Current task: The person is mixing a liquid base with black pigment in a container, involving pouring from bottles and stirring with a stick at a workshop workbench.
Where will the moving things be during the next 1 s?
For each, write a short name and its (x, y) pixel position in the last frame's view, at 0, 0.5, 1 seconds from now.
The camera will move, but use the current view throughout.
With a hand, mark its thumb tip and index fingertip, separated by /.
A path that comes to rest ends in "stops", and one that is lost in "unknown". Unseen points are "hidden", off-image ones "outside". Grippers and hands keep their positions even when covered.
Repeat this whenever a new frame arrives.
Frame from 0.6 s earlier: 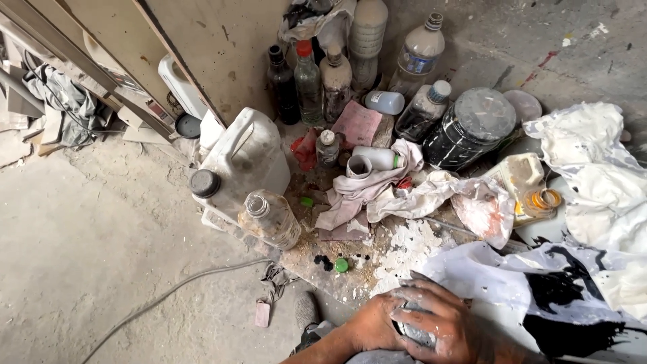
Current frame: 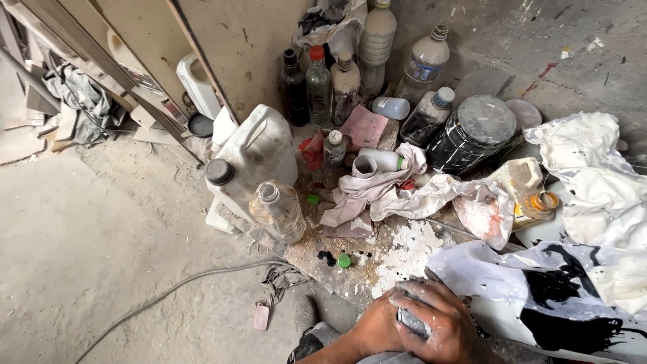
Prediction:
small paint-stained container with gray lid: (414, 315) (426, 337) outside
left hand: (420, 339)/(427, 303) outside/(404, 309) outside
right hand: (398, 320)/(392, 297) (396, 316)/(386, 307) (357, 281)/(349, 252)

